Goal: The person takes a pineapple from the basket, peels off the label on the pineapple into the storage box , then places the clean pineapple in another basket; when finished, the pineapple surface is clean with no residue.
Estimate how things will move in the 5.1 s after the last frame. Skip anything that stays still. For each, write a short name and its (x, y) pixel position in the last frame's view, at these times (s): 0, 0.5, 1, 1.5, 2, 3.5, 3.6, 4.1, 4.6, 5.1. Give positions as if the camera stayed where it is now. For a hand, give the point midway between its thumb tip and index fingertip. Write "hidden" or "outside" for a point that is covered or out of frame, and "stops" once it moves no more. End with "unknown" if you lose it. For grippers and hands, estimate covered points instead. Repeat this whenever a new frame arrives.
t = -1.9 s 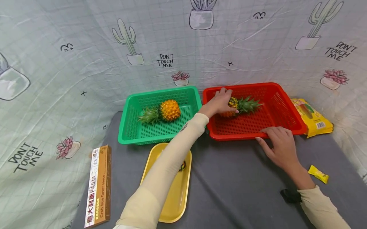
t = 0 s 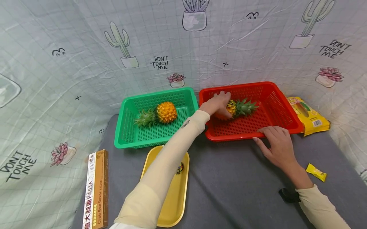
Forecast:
small pineapple with long leafy crown: (233, 108) (234, 108) (233, 108) (229, 115) (227, 130) (228, 170) (228, 170) (227, 171) stops
round black and yellow label: hidden (230, 102) (227, 102) (222, 110) (219, 125) (222, 164) (222, 164) (220, 166) stops
left hand: (231, 105) (231, 109) (228, 108) (224, 114) (221, 130) (223, 170) stops
right hand: (256, 135) (255, 135) (256, 135) (256, 136) (257, 136) (254, 136) (254, 136) (254, 136) (247, 142) (230, 162)

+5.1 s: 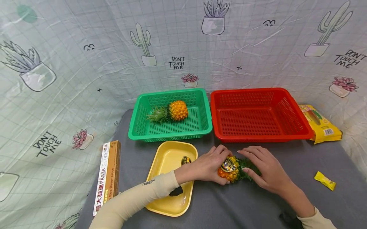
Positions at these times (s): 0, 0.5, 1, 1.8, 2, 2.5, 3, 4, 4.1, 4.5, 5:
round black and yellow label: (228, 165) (228, 165) (228, 163) (228, 165) (227, 165) (219, 161) (190, 164) (177, 180) (176, 181) (175, 181) (173, 178)
left hand: (230, 170) (230, 170) (230, 162) (226, 160) (223, 159) (214, 157) (189, 157) (175, 172) (175, 173) (174, 173) (177, 167)
right hand: (240, 161) (236, 166) stops

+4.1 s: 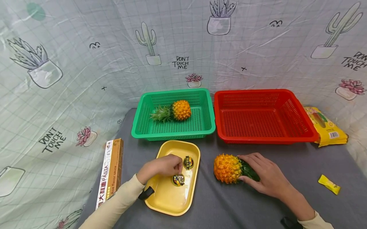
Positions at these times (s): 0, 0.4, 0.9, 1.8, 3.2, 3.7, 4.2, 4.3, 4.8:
left hand: (177, 172) (176, 172) (180, 166) (235, 162) (236, 170) stops
right hand: (238, 169) (238, 169) (238, 169) (238, 169) (238, 168) (243, 163) (259, 142) (260, 141) (261, 138)

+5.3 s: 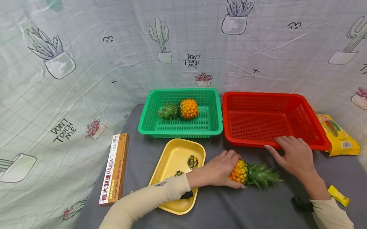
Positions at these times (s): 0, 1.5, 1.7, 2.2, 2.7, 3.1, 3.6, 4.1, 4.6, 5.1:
small pineapple with long leafy crown: (243, 173) (243, 172) (243, 172) (240, 168) (237, 164) (234, 160) (228, 152) (221, 144) (214, 138) (205, 128)
left hand: (241, 173) (242, 172) (242, 172) (240, 169) (236, 165) (234, 161) (227, 153) (220, 145) (213, 139) (204, 130)

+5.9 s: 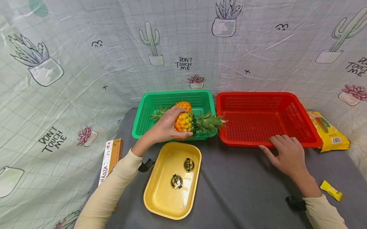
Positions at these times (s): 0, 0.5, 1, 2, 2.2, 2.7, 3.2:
small pineapple with long leafy crown: (189, 123) (183, 118) (177, 115) (174, 119) (174, 121) (173, 123) (172, 125)
left hand: (188, 123) (181, 117) (176, 113) (174, 118) (173, 120) (172, 122) (170, 125)

